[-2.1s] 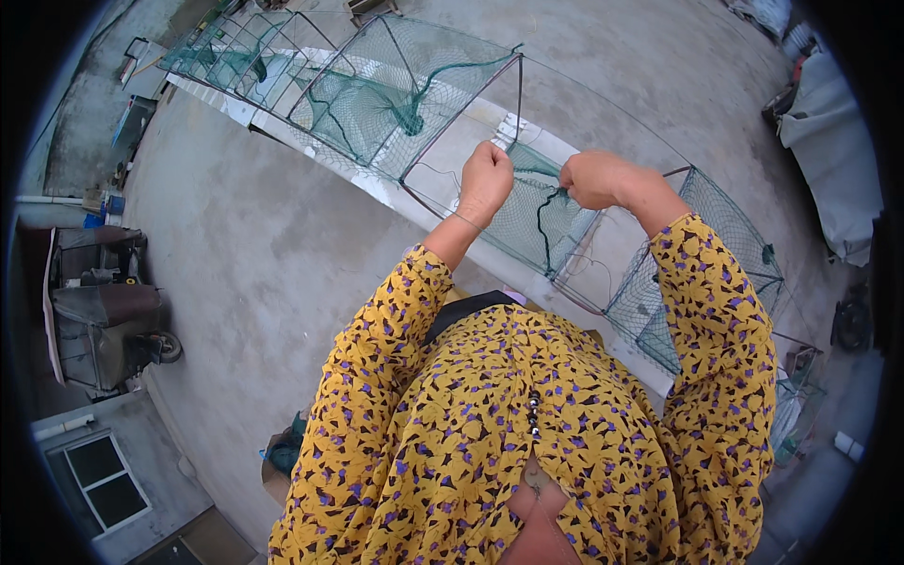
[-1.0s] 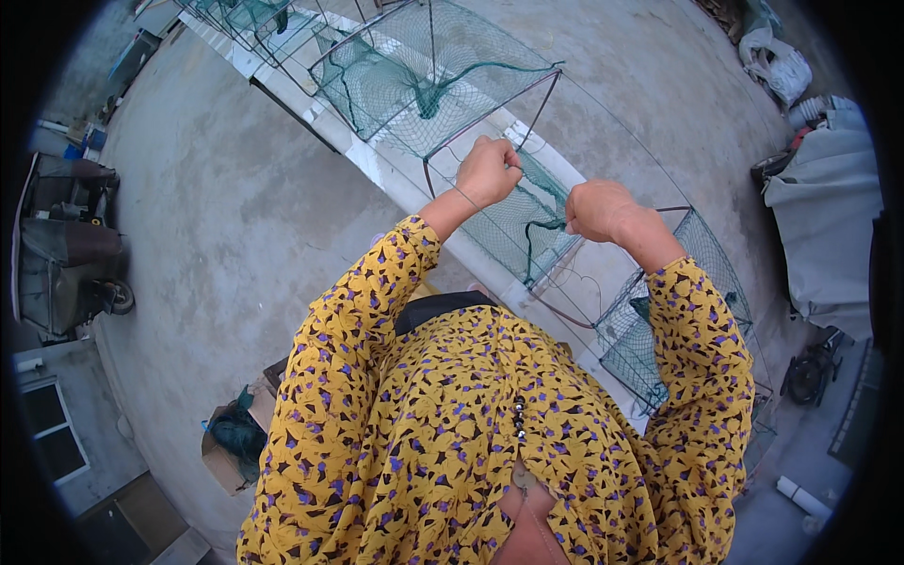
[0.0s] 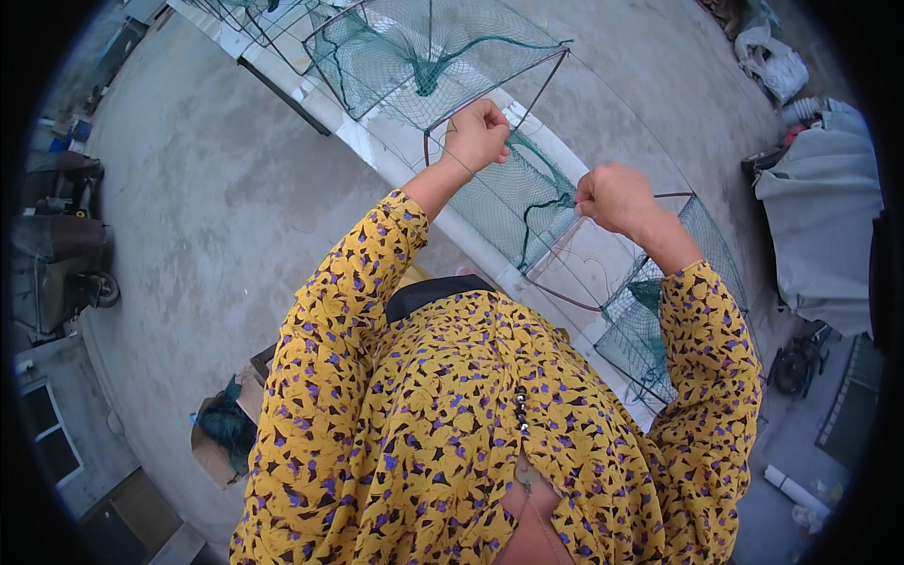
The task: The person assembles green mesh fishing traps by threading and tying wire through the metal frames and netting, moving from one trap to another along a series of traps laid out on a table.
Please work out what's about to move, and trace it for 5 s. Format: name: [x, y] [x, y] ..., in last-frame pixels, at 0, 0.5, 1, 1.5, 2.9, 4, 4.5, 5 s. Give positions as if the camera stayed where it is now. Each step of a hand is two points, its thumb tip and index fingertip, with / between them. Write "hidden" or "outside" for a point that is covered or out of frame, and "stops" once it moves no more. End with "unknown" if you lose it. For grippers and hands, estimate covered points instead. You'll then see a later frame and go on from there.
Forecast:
green mesh funnel net: [517, 198] [518, 200] [518, 196] [515, 200] [515, 201] [509, 202] [511, 197] [507, 171]
left hand: [507, 131]/[506, 128] [505, 132]/[504, 129] [505, 129]/[503, 126] [506, 128]/[503, 127] [505, 145]/[504, 140] [493, 130]/[493, 128] [497, 129]/[497, 127] [551, 203]/[551, 187]
right hand: [585, 212]/[585, 205] [586, 214]/[581, 207] [599, 208]/[585, 203] [592, 212]/[585, 205] [567, 219]/[573, 208] [580, 214]/[574, 204] [580, 212]/[577, 204] [567, 200]/[567, 191]

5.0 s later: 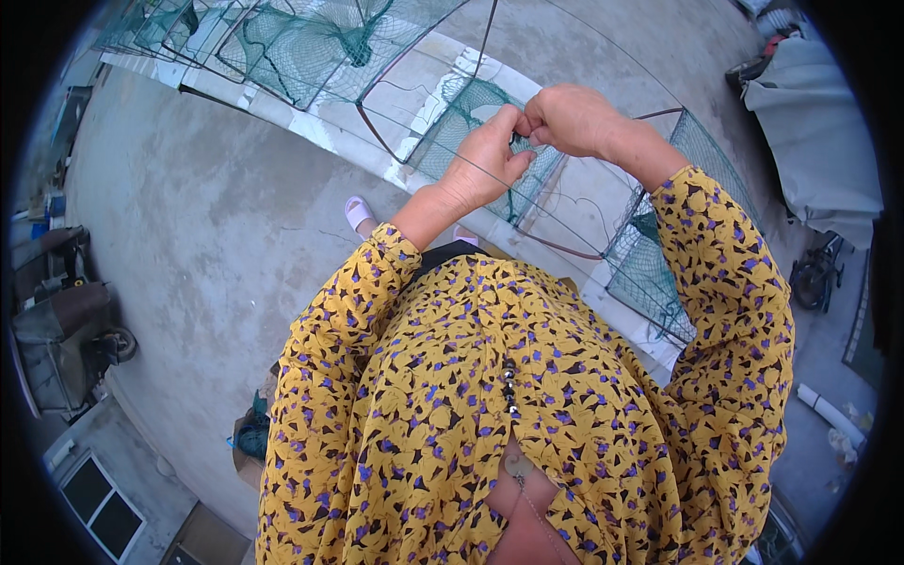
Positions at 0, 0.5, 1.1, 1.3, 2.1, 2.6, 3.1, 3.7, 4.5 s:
green mesh funnel net: [469, 124] [497, 173] [504, 160] [509, 166] [502, 169] [501, 171] [499, 169] [497, 155] [464, 135]
thin dark tying wire: [579, 201] [584, 201] [599, 129] [646, 108] [602, 174] [581, 180] [539, 148] [515, 73] [568, 115]
left hand: [526, 147]/[520, 131] [525, 138]/[521, 133] [506, 132]/[503, 129] [512, 132]/[511, 128] [506, 124]/[503, 122] [512, 128]/[510, 126] [517, 132]/[515, 130] [467, 72]/[482, 76] [527, 152]/[533, 149]
right hand: [541, 141]/[540, 132] [543, 129]/[547, 122] [566, 58]/[566, 50] unknown

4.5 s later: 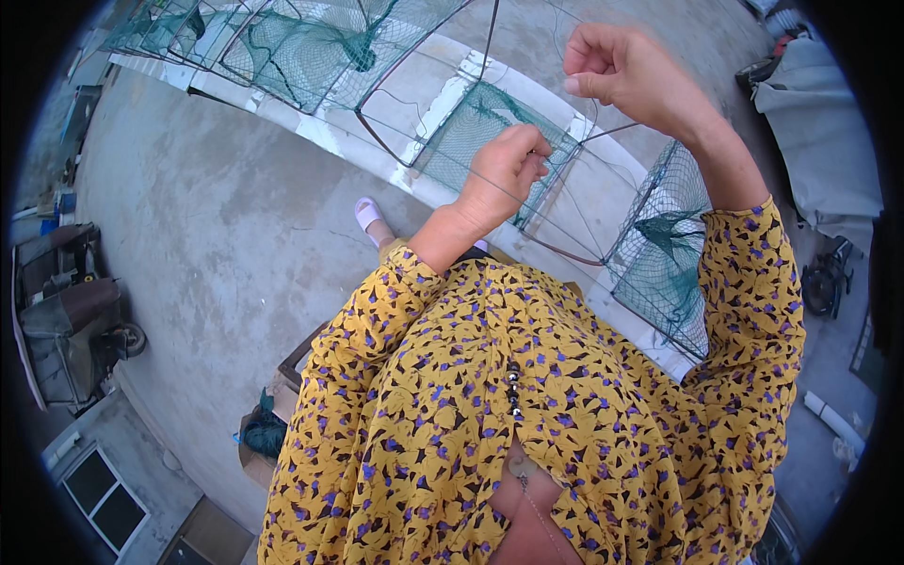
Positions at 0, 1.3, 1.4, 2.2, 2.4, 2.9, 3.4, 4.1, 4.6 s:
thin dark tying wire: [576, 120] [577, 137] [578, 137] [561, 97] [553, 138] [551, 149] [548, 148] stops
right hand: [568, 87]/[572, 77] [558, 55]/[555, 66] [558, 56]/[555, 65] [573, 64]/[590, 75] [566, 109]/[576, 109] [572, 140]/[563, 133] [566, 141]/[560, 133] [562, 140]/[554, 131] [555, 153]/[559, 146]

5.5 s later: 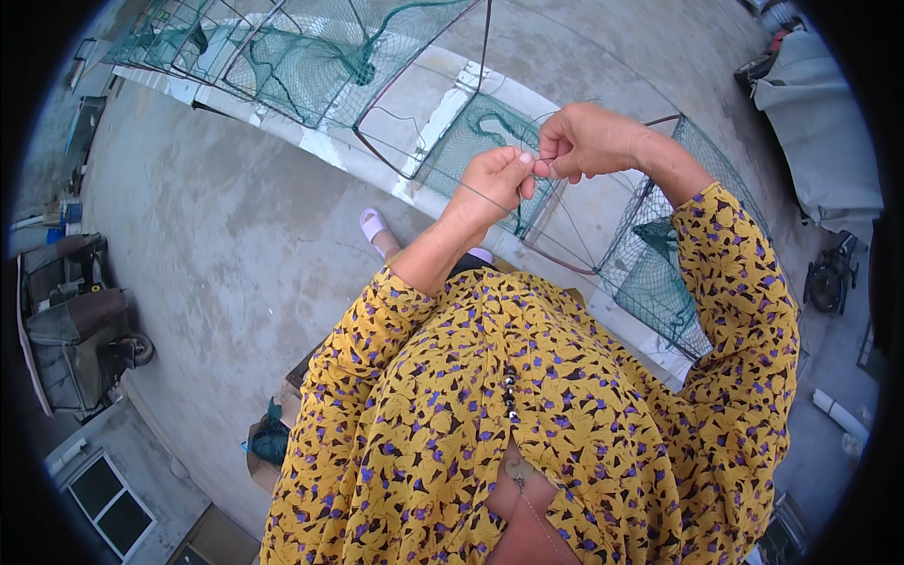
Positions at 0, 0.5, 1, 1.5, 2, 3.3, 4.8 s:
green mesh funnel net: [469, 143] [464, 139] [474, 148] [479, 145] [492, 136] [471, 101] [471, 101]
thin dark tying wire: [541, 161] [545, 148] [557, 150] [617, 168] [636, 110] [680, 76] [621, 99]
left hand: [535, 154]/[546, 170] [555, 161]/[559, 167] [566, 175]/[554, 165] [564, 167]/[566, 161] [575, 155]/[576, 141] [656, 75]/[653, 98] [641, 67]/[644, 81]
right hand: [560, 171]/[556, 167] [547, 144]/[560, 145] [571, 142]/[577, 149] [646, 156]/[644, 153] [687, 53]/[682, 54] [685, 41]/[691, 51] [658, 102]/[652, 96]

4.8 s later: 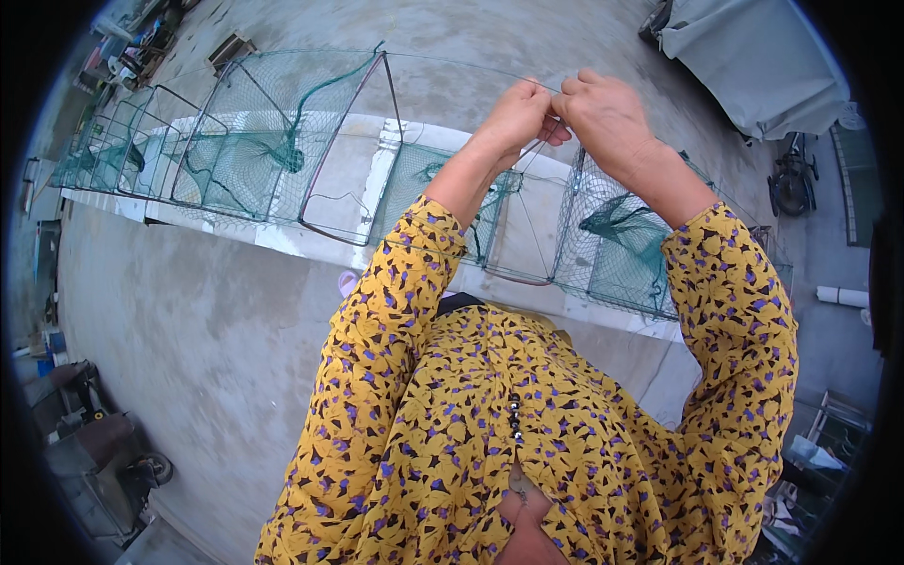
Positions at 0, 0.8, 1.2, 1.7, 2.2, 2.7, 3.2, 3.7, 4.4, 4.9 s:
green mesh funnel net: [421, 184] [421, 184] [421, 184] [421, 184] [421, 184] [421, 184] [421, 184] [421, 184] [421, 184] [472, 210]
thin dark tying wire: [547, 130] [553, 109] [579, 99] [623, 96] [562, 130] [549, 124] [551, 111] [561, 111] [603, 98] [625, 122]
left hand: [556, 95]/[562, 106] [566, 98]/[570, 106] [577, 96]/[588, 97] [585, 104]/[599, 97] [566, 107]/[574, 118] [554, 100]/[568, 121] [551, 100]/[567, 115] [554, 103]/[564, 116] [567, 117]/[576, 112] [440, 168]/[419, 157]
right hand: [578, 121]/[572, 117] [579, 110]/[576, 107] [597, 88]/[599, 79] [651, 87]/[659, 82] [565, 124]/[563, 129] [570, 123]/[568, 121] [571, 118]/[566, 113] [584, 121]/[576, 112] [636, 98]/[639, 90] [480, 162]/[464, 154]

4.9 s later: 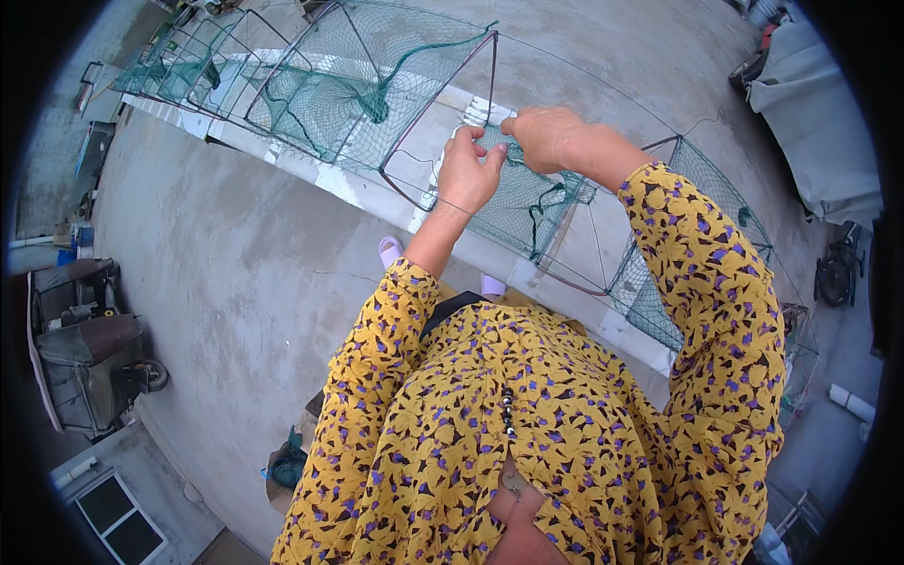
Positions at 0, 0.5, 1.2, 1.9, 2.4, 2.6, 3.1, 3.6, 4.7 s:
green mesh funnel net: [517, 195] [535, 207] [517, 199] [511, 217] [516, 195] [511, 192] [516, 197] [515, 199] [520, 188]
thin dark tying wire: [420, 157] [420, 157] [453, 148] [427, 157] [568, 136] [548, 152] [498, 182] [472, 164] [473, 122]
left hand: [497, 149]/[479, 134] [524, 144]/[506, 126] [490, 130]/[482, 135] [493, 128]/[483, 127] [484, 135]/[473, 136] [480, 136]/[472, 140] [485, 138]/[482, 139] [484, 140]/[484, 140] [485, 136]/[479, 122]
right hand: [537, 152]/[523, 141] [517, 125]/[509, 120] [507, 121]/[506, 117] [449, 153]/[458, 139] [661, 129]/[669, 141] [586, 100]/[597, 111] [502, 150]/[500, 146] [504, 142]/[504, 138] [485, 78]/[494, 82]

